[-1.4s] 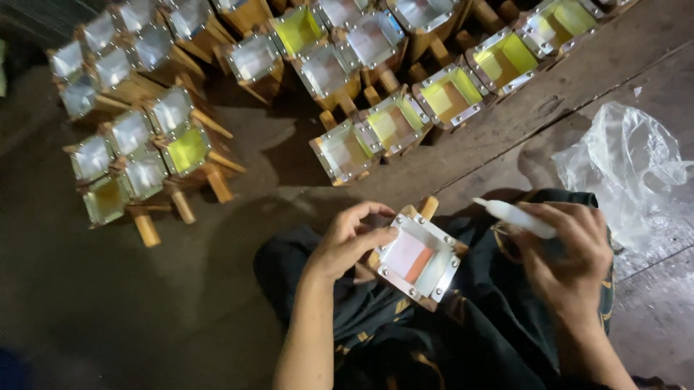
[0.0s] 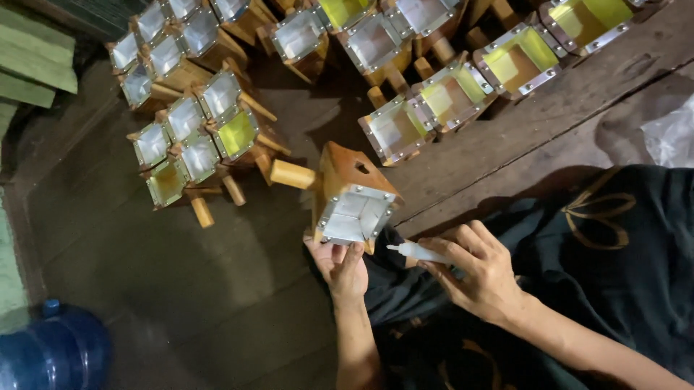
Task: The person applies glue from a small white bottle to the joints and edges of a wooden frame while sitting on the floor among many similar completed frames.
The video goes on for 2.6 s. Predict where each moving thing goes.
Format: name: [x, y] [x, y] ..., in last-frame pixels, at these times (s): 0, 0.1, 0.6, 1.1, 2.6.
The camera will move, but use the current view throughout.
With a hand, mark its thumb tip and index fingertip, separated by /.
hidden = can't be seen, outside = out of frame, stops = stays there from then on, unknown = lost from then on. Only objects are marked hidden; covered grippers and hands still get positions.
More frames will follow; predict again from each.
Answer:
small white glue bottle: [424, 253] [414, 253] [389, 241] [383, 240] [388, 235]
left hand: [359, 246]/[322, 223] [354, 244]/[320, 216] [367, 239]/[328, 225] [369, 239]/[329, 223] [381, 234]/[339, 227]
right hand: [422, 261]/[424, 241] [410, 260]/[411, 240] [392, 241]/[395, 241] stops

